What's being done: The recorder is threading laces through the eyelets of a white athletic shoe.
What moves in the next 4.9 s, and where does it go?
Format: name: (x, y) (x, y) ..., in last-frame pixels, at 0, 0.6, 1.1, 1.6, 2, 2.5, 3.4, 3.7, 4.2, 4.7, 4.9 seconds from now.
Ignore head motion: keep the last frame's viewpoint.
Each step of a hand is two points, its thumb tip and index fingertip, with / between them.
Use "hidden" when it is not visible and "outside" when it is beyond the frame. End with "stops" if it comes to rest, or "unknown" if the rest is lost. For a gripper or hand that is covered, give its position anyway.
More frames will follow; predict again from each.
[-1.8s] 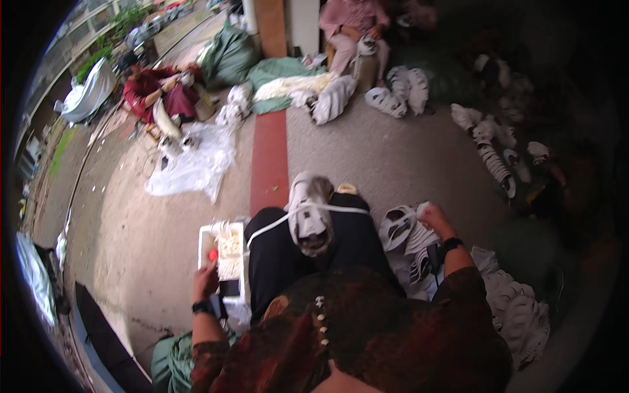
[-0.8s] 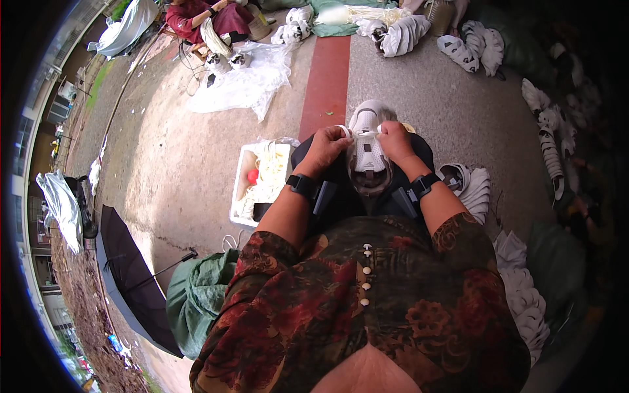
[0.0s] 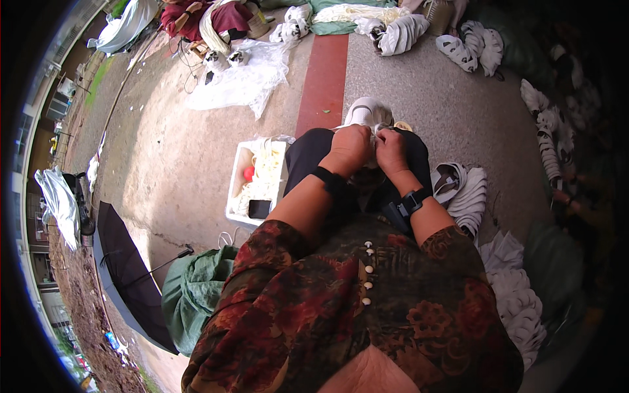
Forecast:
white shoelace: (374, 132) (349, 134) (354, 133) (354, 133) (355, 135) (369, 129) (365, 136) stops
left hand: (364, 140)/(360, 142) (342, 132)/(341, 134) (347, 132)/(345, 128) (348, 133)/(345, 132) (352, 141)/(347, 138) (347, 141)/(345, 140) (287, 155)/(289, 149) (352, 145)/(353, 134) (346, 130)/(342, 130) stops
right hand: (377, 137)/(376, 134) (358, 140)/(358, 138) (359, 139)/(358, 135) (362, 137)/(355, 134) (354, 138)/(354, 135) (397, 119)/(401, 125) (432, 145)/(434, 140) (379, 129)/(380, 131) (373, 125)/(377, 135) (373, 131)/(377, 140) (376, 135)/(383, 138)

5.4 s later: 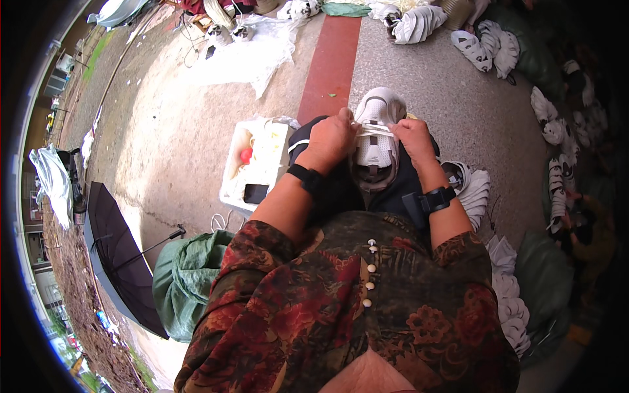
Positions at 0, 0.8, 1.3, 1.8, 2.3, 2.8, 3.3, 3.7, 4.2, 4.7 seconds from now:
left hand: (355, 125)/(345, 122) (359, 136)/(356, 127) (363, 140)/(359, 131) (361, 132)/(360, 126) (351, 130)/(347, 129) (231, 174)/(232, 174) (226, 204)/(222, 209) (347, 151)/(346, 152) (354, 137)/(351, 137) (369, 139)/(367, 143)
right hand: (389, 127)/(390, 133) (387, 135)/(387, 121) (385, 138)/(380, 129) (387, 121)/(389, 123) (402, 139)/(395, 136) (489, 187)/(489, 185) (490, 215)/(490, 217) (398, 132)/(402, 137) (394, 130)/(401, 134) (387, 133)/(393, 132)

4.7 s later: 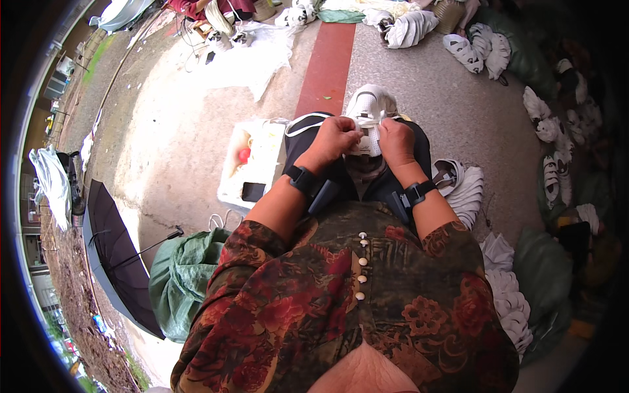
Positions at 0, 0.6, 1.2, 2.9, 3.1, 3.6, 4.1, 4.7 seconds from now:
white shoelace: (368, 122) (372, 118) (377, 119) (356, 123) (357, 123) (353, 118) (349, 123) (374, 126)
left hand: (360, 132)/(359, 137) (375, 133)/(371, 135) (370, 136)/(367, 137) (345, 124)/(343, 122) (344, 124)/(341, 124) (349, 134)/(345, 133) (346, 134)/(343, 134) (374, 132)/(373, 128)
right hand: (379, 128)/(384, 127) (380, 133)/(378, 130) (382, 134)/(381, 130) (359, 137)/(356, 128) (359, 135)/(356, 128) (354, 132)/(356, 130) (363, 134)/(365, 134) (388, 129)/(387, 124)

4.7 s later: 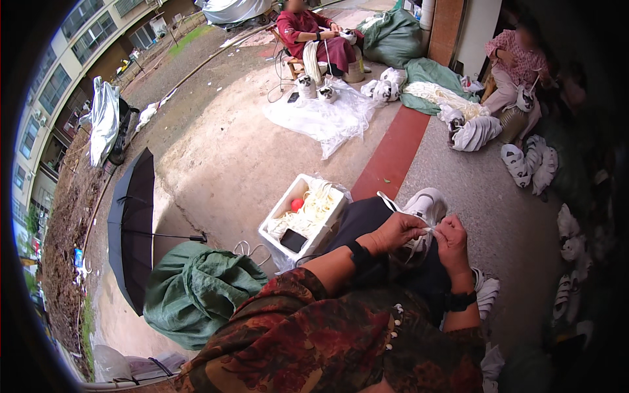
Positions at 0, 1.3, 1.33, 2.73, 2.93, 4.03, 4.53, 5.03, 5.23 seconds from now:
left hand: (424, 233)/(424, 229) (402, 232)/(400, 230) (402, 232)/(400, 230) (409, 228)/(407, 227) (409, 227)/(408, 224) (416, 218)/(415, 218) stops
right hand: (436, 233)/(437, 230) (429, 230)/(427, 235) (428, 229)/(426, 235) (418, 228)/(418, 232) (430, 228)/(430, 232) (425, 233)/(422, 233) stops

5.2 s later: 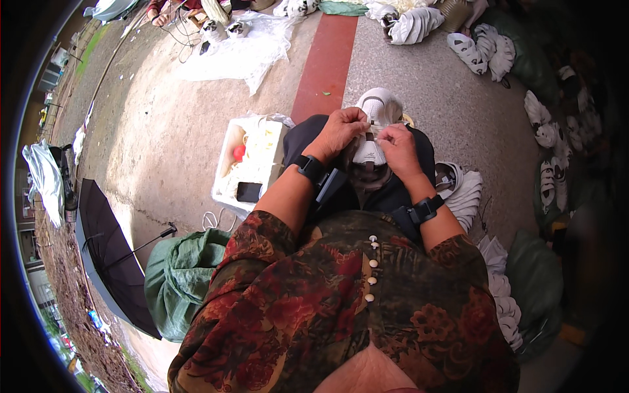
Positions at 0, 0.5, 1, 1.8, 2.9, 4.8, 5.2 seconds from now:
left hand: (368, 126)/(366, 127) (356, 140)/(353, 137) (356, 139)/(355, 137) (186, 151)/(188, 157) (360, 127)/(359, 126) (355, 148)/(354, 130) (360, 137)/(361, 129)
right hand: (380, 141)/(381, 140) (377, 139)/(377, 137) (375, 138)/(377, 136) (490, 178)/(494, 182) (383, 123)/(383, 130) (385, 148)/(389, 133) (388, 136)/(388, 126)

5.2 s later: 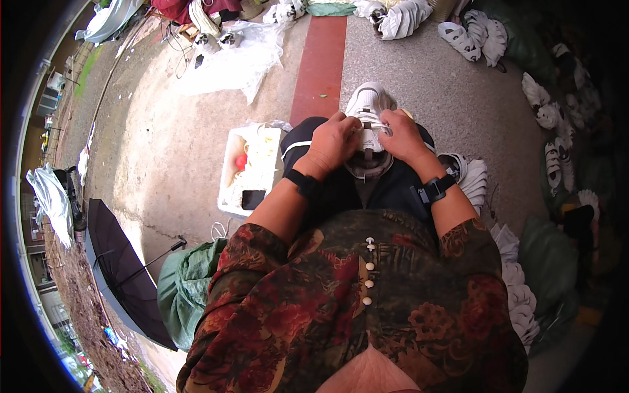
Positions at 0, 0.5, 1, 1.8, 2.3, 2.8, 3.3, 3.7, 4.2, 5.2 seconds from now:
white shoelace: (370, 123) (368, 123) (366, 124) (368, 122) (366, 118) (376, 122) (378, 115) (358, 124) (357, 121) (360, 119)
left hand: (357, 135)/(357, 127) (343, 132)/(341, 130) (238, 162)/(238, 162) (331, 140)/(327, 145) (347, 126)/(348, 126) (373, 128)/(374, 129) (373, 132)/(368, 133) (332, 119)/(329, 124) (348, 121)/(348, 118) (351, 121)/(347, 120)
right hand: (385, 131)/(385, 121) (397, 131)/(397, 133) (480, 162)/(479, 162) (410, 137)/(411, 138) (383, 125)/(390, 126) (380, 135)/(385, 134) (383, 133)/(385, 134) (369, 130)/(371, 127) (361, 137)/(361, 130) (367, 132)/(361, 125)

